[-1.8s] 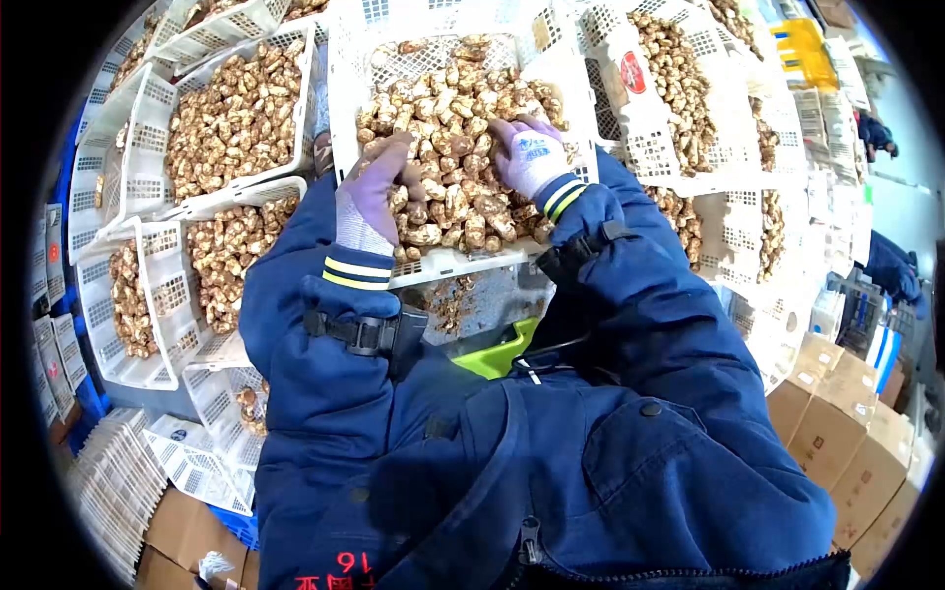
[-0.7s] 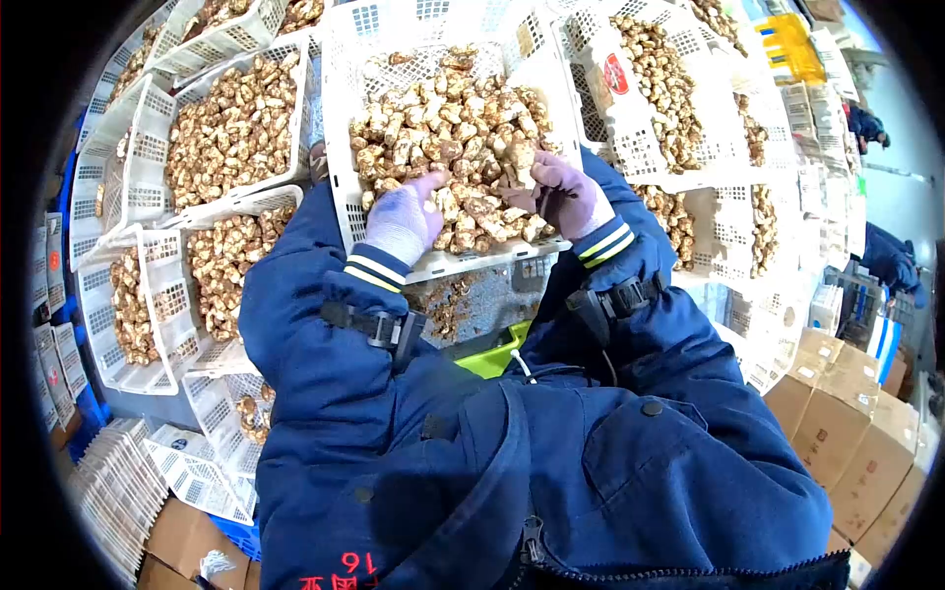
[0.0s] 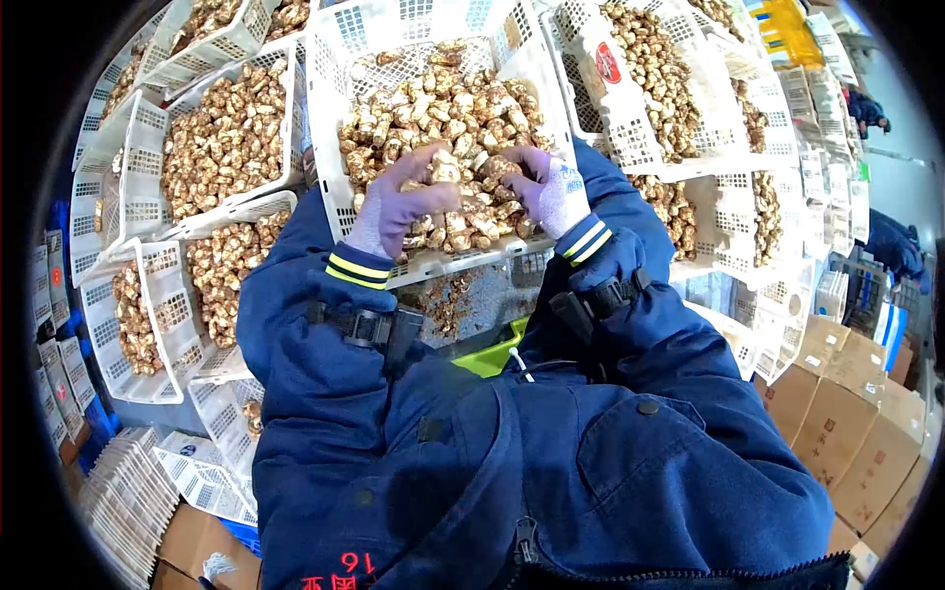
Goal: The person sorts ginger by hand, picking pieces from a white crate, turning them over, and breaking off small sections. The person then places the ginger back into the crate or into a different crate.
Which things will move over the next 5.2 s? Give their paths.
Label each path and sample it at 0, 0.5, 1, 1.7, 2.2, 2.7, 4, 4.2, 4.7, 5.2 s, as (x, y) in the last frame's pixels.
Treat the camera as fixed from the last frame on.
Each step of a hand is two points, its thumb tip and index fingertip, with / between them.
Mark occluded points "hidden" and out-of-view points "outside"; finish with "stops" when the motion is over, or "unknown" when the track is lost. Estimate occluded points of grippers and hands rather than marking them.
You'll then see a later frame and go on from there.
tan knobby ginger piece: (499, 168) (511, 146) (503, 146) (491, 148) hidden hidden hidden hidden hidden hidden
pale stubby ginger piece: (443, 170) (435, 192) (439, 210) (435, 229) hidden hidden hidden hidden hidden hidden
small tan ginger piece: hidden hidden hidden hidden hidden (452, 135) (474, 121) (481, 128) (515, 144) (505, 156)
left hand: (447, 196)/(443, 154) (418, 184)/(441, 164) (453, 230)/(437, 169) (415, 170)/(467, 201) (480, 254)/(488, 244) (412, 170)/(453, 178) (441, 215)/(446, 181) (438, 191)/(454, 182) stops
right hand: (506, 185)/(505, 164) (527, 148)/(507, 143) (464, 209)/(426, 176) (505, 161)/(492, 154) (417, 103)/(409, 71) (472, 140)/(454, 116) (487, 115)/(478, 108) (503, 127)/(483, 114) (538, 153)/(510, 135) (520, 177)/(513, 163)

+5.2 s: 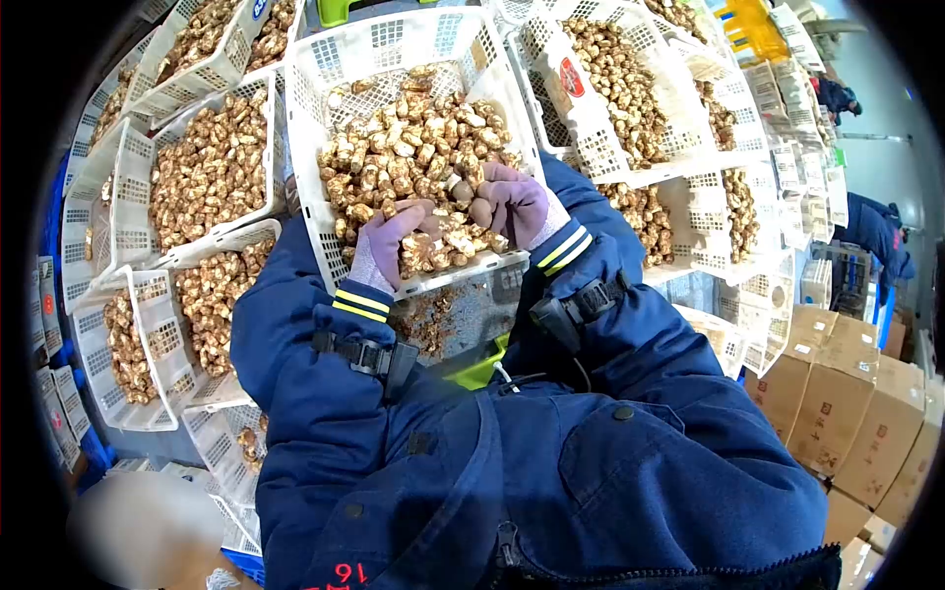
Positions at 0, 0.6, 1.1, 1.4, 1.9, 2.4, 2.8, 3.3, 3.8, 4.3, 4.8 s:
round brown ginger piece: hidden (399, 239) (401, 246) (407, 257) (405, 258) (401, 250) (391, 245) (398, 247) hidden hidden hidden
long ginger piece with brown head: hidden hidden (460, 182) (433, 172) (415, 180) (398, 187) (386, 192) (394, 197) hidden hidden hidden
slender white ginger piece: hidden hidden hidden hidden hidden hidden (478, 173) (438, 190) (437, 169) (436, 152) (436, 138)
left hand: (418, 213)/(432, 205) (391, 215)/(403, 202) (395, 211)/(407, 191) (410, 226)/(430, 214) (410, 209)/(420, 202) (410, 214)/(404, 190) (373, 190)/(406, 179) (382, 192)/(419, 189) (388, 197)/(396, 192) (382, 194)/(392, 190) (379, 191)/(388, 193)
right hand: (489, 192)/(481, 180) (502, 187)/(492, 178) (450, 198)/(448, 177) (462, 173)/(428, 137) (470, 191)/(465, 179) (499, 245)/(505, 227) (481, 201)/(463, 200) (457, 194)/(455, 170) (493, 178)/(495, 175) (491, 174)/(489, 176) (448, 155)/(449, 148)

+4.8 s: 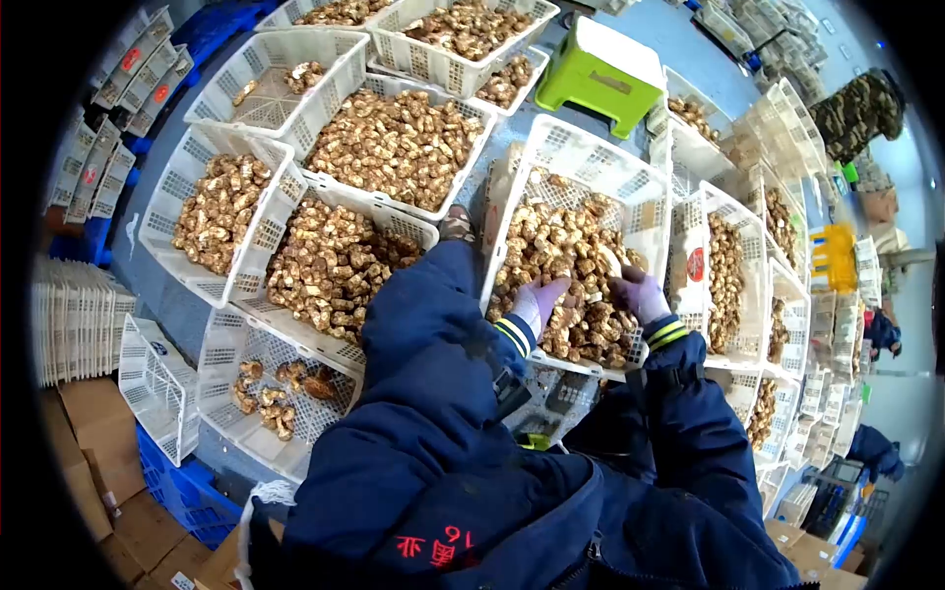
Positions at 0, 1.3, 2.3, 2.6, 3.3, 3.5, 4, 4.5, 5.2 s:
handful of small ginger pieces: hidden hidden hidden hidden hidden hidden (556, 268) (541, 262) (521, 252)
left hand: (570, 276)/(561, 279) (556, 275)/(564, 274) (531, 201)/(541, 207) (501, 200)/(511, 198) (523, 212)/(527, 208) (526, 216)/(529, 213) (572, 255)/(574, 252) (552, 238)/(550, 236) (538, 222)/(546, 214)
right hand: (613, 280)/(612, 275) (604, 210)/(594, 192) (624, 330)/(619, 318) (632, 303)/(628, 293) (576, 281)/(572, 267) (546, 298)/(551, 286) (602, 281)/(598, 267) (546, 325)/(547, 311) (563, 283)/(567, 273)

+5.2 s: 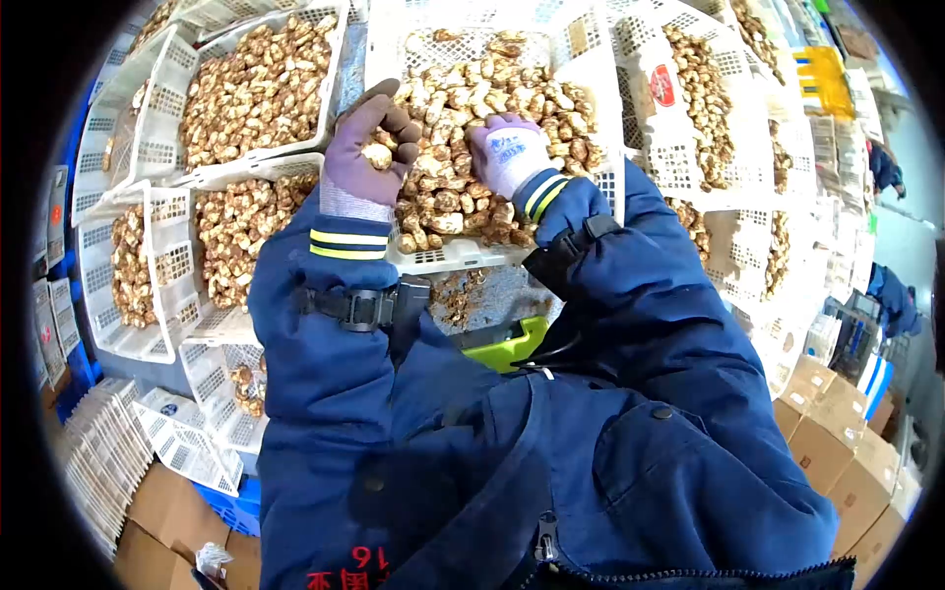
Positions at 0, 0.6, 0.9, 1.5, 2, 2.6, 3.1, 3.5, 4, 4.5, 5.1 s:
handful of small ginger pieces: (378, 155) (426, 154) (387, 125) (387, 136) (393, 135) (453, 142) (450, 141) (460, 142) (459, 139) (471, 136) (393, 136)
short mottled ginger piece: hidden hidden hidden hidden hidden hidden hidden hidden hidden (576, 115) (551, 131)
left hand: (380, 106)/(397, 89) (425, 116)/(454, 93) (357, 98)/(390, 63) (369, 101)/(386, 82) (376, 99)/(400, 89) (369, 84)/(463, 90) (376, 87)/(456, 87) (390, 89)/(464, 85) (399, 107)/(460, 93) (444, 119)/(467, 90) (347, 100)/(394, 96)
right hand: (477, 156)/(479, 142) (504, 119)/(500, 96) (530, 187)/(522, 173) (494, 121)/(488, 102) (520, 146)/(512, 129) (561, 166)/(555, 145) (564, 168)/(559, 154) (563, 168)/(559, 153) (466, 174)/(465, 141) (591, 138)/(565, 116) (571, 149)/(547, 128)

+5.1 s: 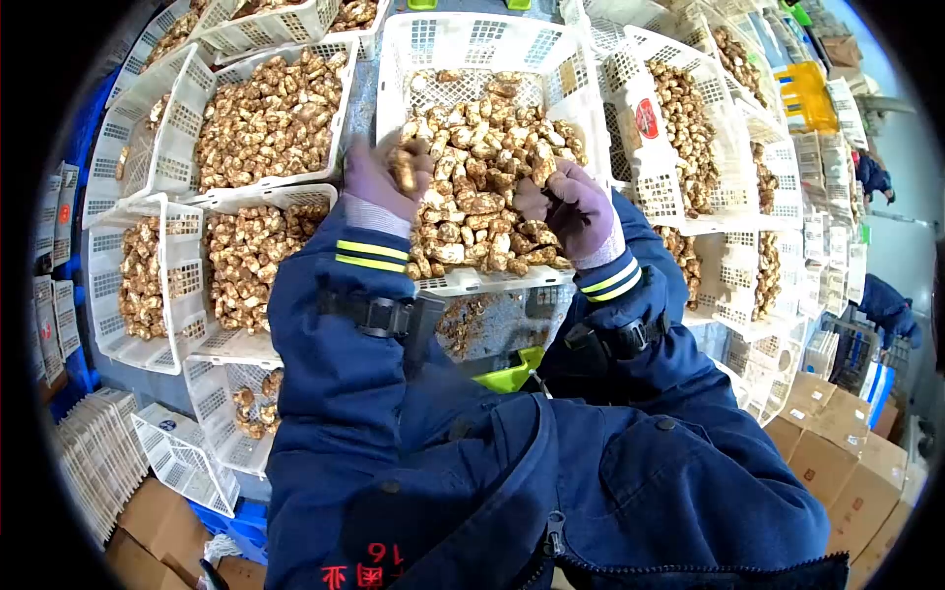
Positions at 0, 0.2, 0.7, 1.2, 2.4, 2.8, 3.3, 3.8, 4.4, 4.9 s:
handful of small ginger pieces: (403, 170) (456, 185) (472, 180) hidden hidden hidden hidden hidden hidden hidden
short mottled ginger piece: (542, 165) (530, 173) (492, 177) hidden hidden hidden hidden hidden hidden hidden
handful of large brown ginger pieces: hidden hidden hidden hidden hidden hidden hidden hidden (466, 133) (406, 139)
left hand: (363, 135)/(405, 133) (455, 163)/(461, 142) (467, 154)/(480, 142) (437, 129)/(433, 108) (320, 162)/(316, 154) (323, 76)/(310, 74) (510, 153)/(520, 144) (503, 173)/(511, 156) (473, 147)/(467, 132) (415, 130)/(427, 101)
right hand: (560, 180)/(538, 163) (547, 187)/(527, 173) (492, 191)/(485, 180) (652, 136)/(634, 132) (556, 169)/(540, 170) (536, 207)/(521, 195) (522, 235)/(506, 228) (510, 242)/(498, 233) (539, 211)/(530, 198) (532, 203)/(529, 187)

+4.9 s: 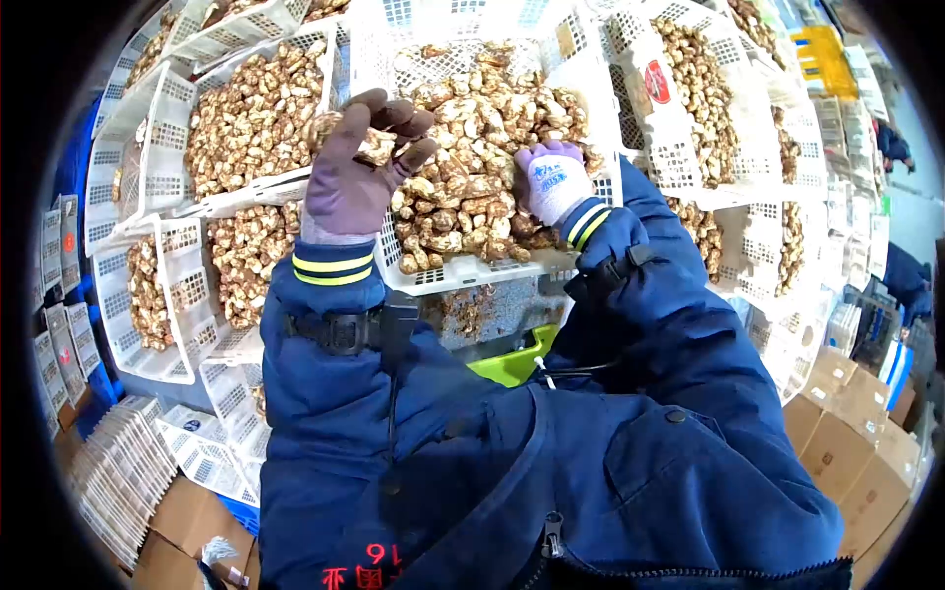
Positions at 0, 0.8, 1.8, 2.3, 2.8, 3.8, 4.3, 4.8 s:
handful of large brown ginger pieces: (360, 142) (364, 142) (394, 128) (369, 123) (312, 150) (339, 144) (357, 137) (336, 126)
left hand: (367, 131)/(381, 93) (347, 112)/(372, 87) (393, 136)/(413, 129) (347, 120)/(377, 82) (293, 121)/(308, 96) (349, 131)/(360, 102) (397, 153)/(397, 107) (301, 119)/(350, 80)
right hand: (531, 183)/(527, 166) (532, 140)/(525, 119) (499, 124)/(487, 104) (483, 159)/(484, 152) (424, 199)/(413, 173) (456, 175)/(453, 155) (473, 141)/(472, 119) (518, 145)/(524, 124)

